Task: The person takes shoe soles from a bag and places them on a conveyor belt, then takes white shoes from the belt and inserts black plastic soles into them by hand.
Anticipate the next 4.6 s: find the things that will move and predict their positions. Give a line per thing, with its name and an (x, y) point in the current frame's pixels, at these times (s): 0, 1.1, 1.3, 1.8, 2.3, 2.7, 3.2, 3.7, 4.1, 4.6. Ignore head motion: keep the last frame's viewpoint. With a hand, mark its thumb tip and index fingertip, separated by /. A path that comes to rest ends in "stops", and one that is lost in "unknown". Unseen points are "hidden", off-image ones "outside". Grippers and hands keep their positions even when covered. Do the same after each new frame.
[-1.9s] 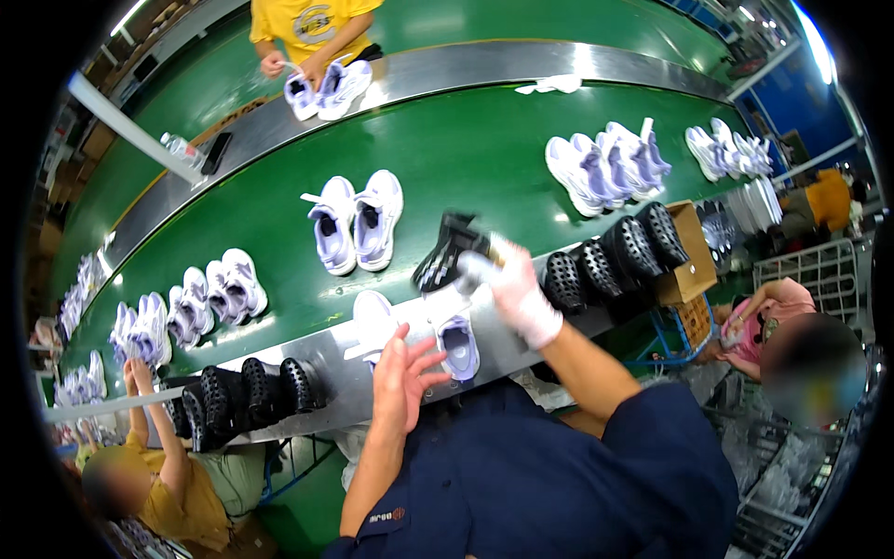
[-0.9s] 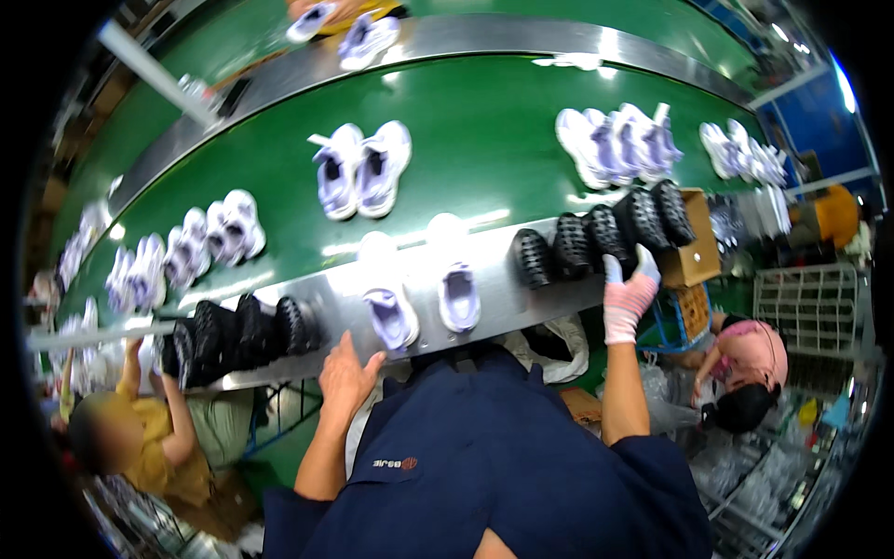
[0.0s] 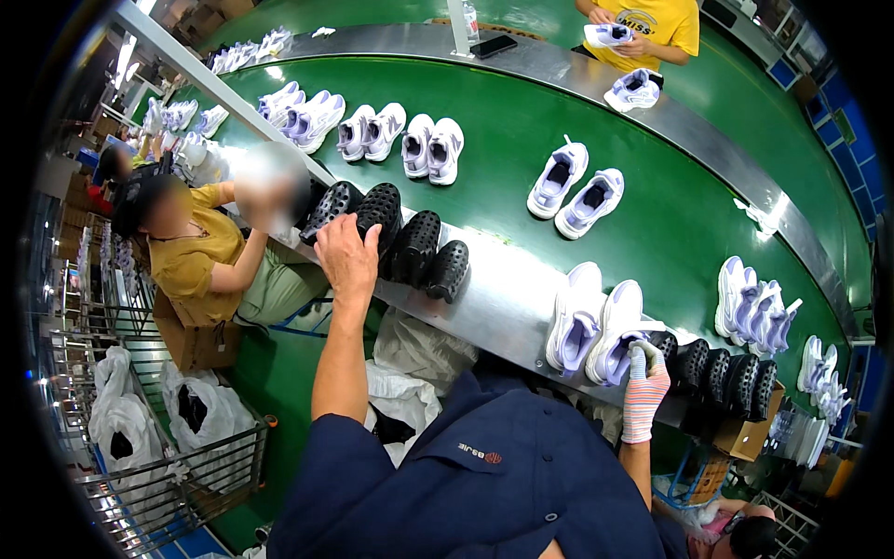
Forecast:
white and lavender sneaker: (576, 319) (576, 319) (576, 319) (573, 292) (569, 343) (563, 339) (557, 319) (565, 313) (575, 311) (574, 317)
white and lavender sneaker: (616, 333) (662, 335) stops
black perforated plastic insert: (331, 212) (572, 374) (571, 376) (586, 335) (596, 364) hidden hidden hidden hidden hidden
left hand: (373, 228)/(348, 212) (583, 340)/(582, 335) (581, 343)/(582, 332) (582, 324)/(580, 320) (576, 332)/(576, 330) (592, 328)/(595, 323) (556, 338)/(550, 285) (554, 325)/(559, 290) (553, 320)/(550, 317) (572, 339)/(575, 336)
right hand: (638, 350)/(637, 344) (558, 397)/(588, 398) (564, 393)/(583, 401) (586, 354)/(592, 357) (606, 369)/(613, 376) (576, 354)/(582, 351) (566, 342)/(576, 346) (572, 339)/(577, 340) (572, 341)/(578, 341) (566, 348)/(574, 344)

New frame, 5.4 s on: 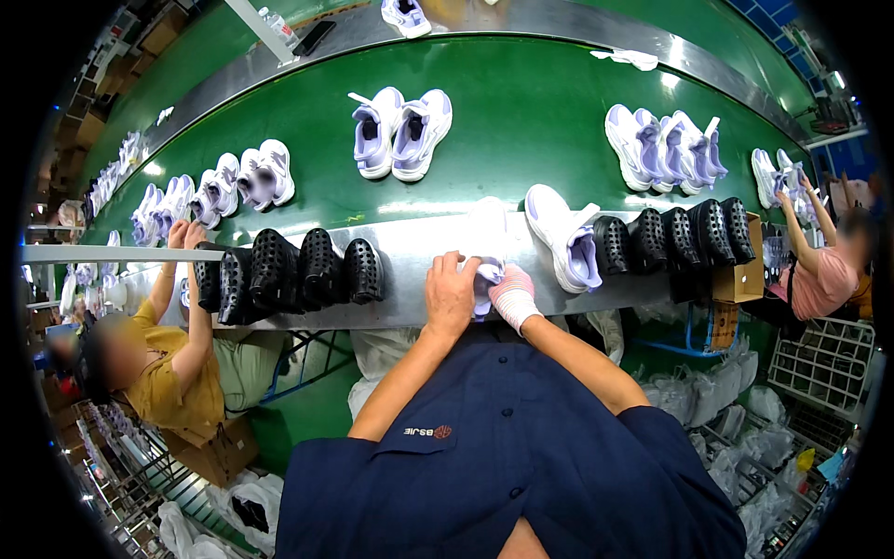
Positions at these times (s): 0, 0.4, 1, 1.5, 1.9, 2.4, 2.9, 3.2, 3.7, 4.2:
white and lavender sneaker: (485, 259) (483, 259) (479, 258) (487, 234) (471, 146) (452, 127) stops
white and lavender sneaker: (563, 238) (563, 238) (563, 238) (535, 235) (522, 158) (503, 134) stops
white and lavender sneaker: (626, 147) (626, 147) (626, 147) (626, 147) (626, 147) (627, 144) (626, 138) (568, 250) (612, 242) (612, 242)
white and lavender sneaker: (652, 151) (652, 151) (652, 151) (652, 151) (652, 151) (651, 143) (662, 153) (618, 243) (667, 229) (667, 229)
black perforated plastic insert: hidden hidden hidden hidden hidden hidden hidden hidden (719, 234) (632, 281)
left hand: (469, 273)/(471, 268) (477, 285)/(473, 281) (489, 308)/(486, 294) (515, 302)/(533, 274) (515, 199)/(517, 184) (465, 289)/(462, 277) (493, 271)/(485, 242) (529, 268)/(513, 221) (457, 256)/(454, 231) (599, 309)/(610, 246)
right hand: (493, 287)/(501, 281) (499, 281)/(506, 277) (506, 290)/(518, 274) (536, 305)/(539, 295) (587, 282)/(596, 262) (637, 191)/(638, 174) (602, 188)/(612, 193) (537, 310)/(546, 305) (688, 265)/(711, 261) (649, 310)/(660, 284)

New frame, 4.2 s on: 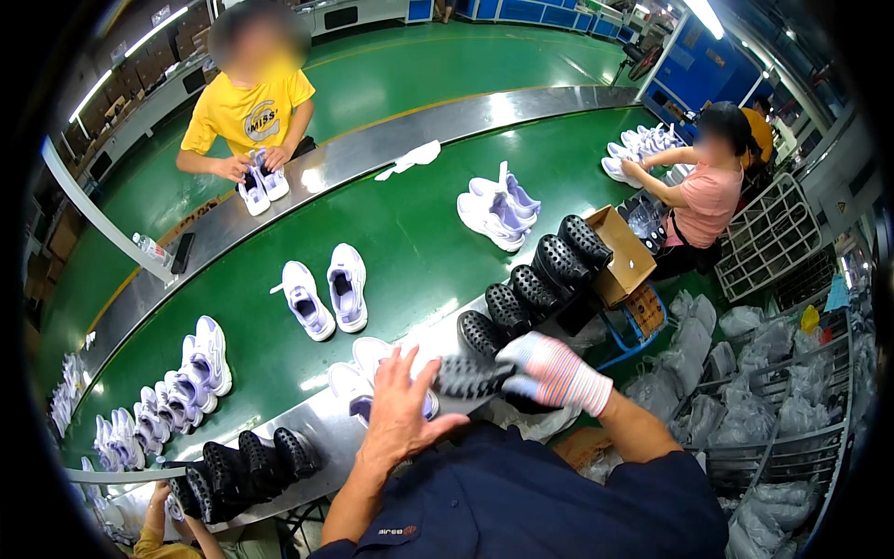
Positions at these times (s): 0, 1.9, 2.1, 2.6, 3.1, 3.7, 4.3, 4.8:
white and lavender sneaker: (351, 393) (369, 403) (380, 386) (381, 373) (381, 373) (381, 373) (388, 376) (395, 376)
white and lavender sneaker: (379, 361) (410, 368) (407, 370) (399, 377) (393, 363) stops
black perforated plastic insert: hidden (228, 470) (228, 470) (217, 464) (410, 404) (428, 418) (410, 390) hidden
left hand: (458, 415)/(432, 362) (388, 414)/(357, 409) (390, 406)/(365, 396) (230, 476)/(210, 482) (396, 413)/(363, 390) (396, 392)/(390, 386) (398, 382)/(395, 378) (405, 399)/(371, 374)
right hand: (507, 387)/(503, 360) (439, 373)/(447, 366) (429, 380)/(449, 366) (435, 381)/(438, 376) (412, 409)/(401, 411) (434, 433)/(457, 418) (419, 397)/(418, 385) (425, 394)/(428, 383)

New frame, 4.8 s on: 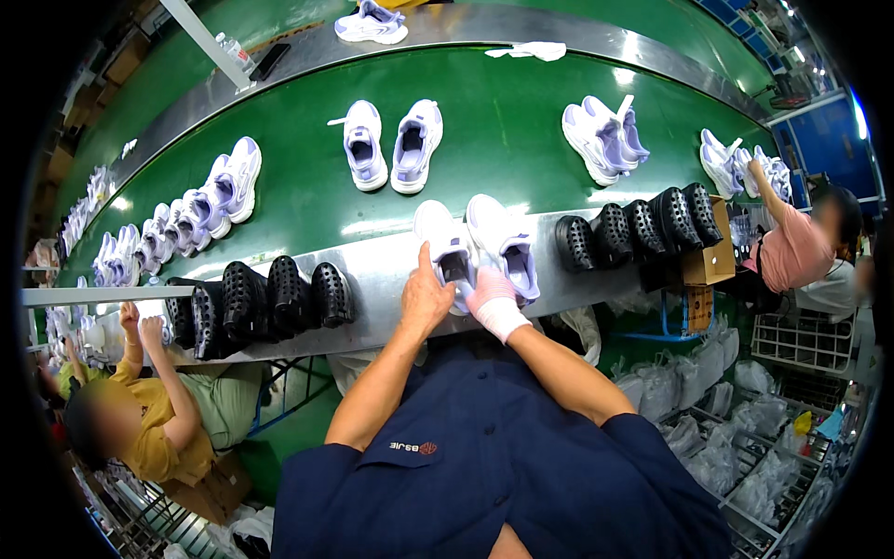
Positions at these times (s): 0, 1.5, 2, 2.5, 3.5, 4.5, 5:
white and lavender sneaker: (446, 254) (466, 124) (451, 135) stops
white and lavender sneaker: (504, 246) (509, 139) (493, 139) stops
white and lavender sneaker: (588, 144) (588, 144) (588, 141) (560, 145) (443, 265) (490, 243) (490, 243)
white and lavender sneaker: (617, 133) (617, 133) (616, 128) (598, 145) (508, 250) (508, 250) (496, 252)
black perforated plastic insert: hidden hidden hidden hidden (629, 224) (545, 307) (523, 284)
left hand: (448, 283)/(422, 242) (494, 192)/(491, 163) (486, 303)/(466, 249) (487, 307)/(467, 254) (437, 282)/(406, 256) (537, 325)/(546, 296) (489, 247)/(488, 234)
right hand: (471, 286)/(478, 275) (558, 302)/(560, 293) (614, 153)/(618, 153) (587, 147)/(588, 150) (598, 248)/(613, 240) (554, 325)/(571, 311) (537, 298)/(549, 304)

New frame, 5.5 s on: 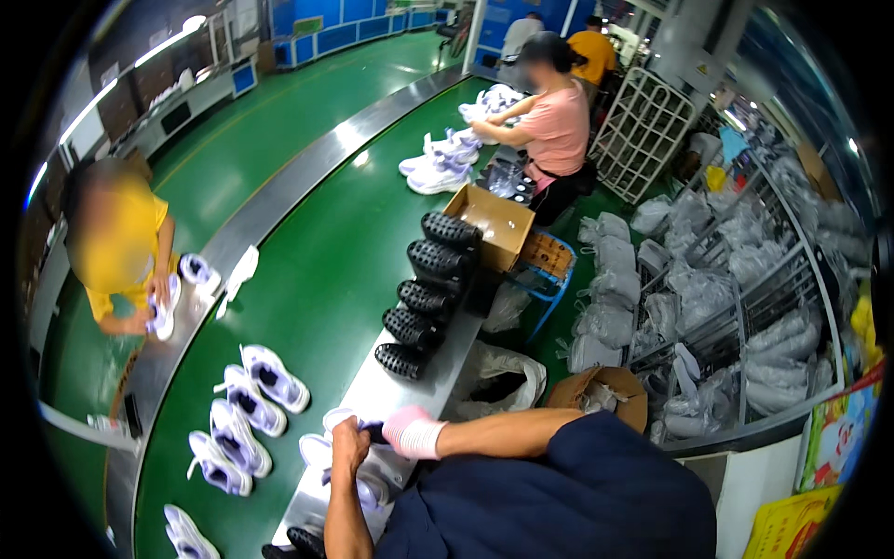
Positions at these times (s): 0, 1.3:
white and lavender sneaker: (349, 426) (380, 417)
left hand: (365, 430)/(360, 428) (359, 492)/(330, 495)
right hand: (398, 438)/(402, 436) (394, 418)/(393, 413)

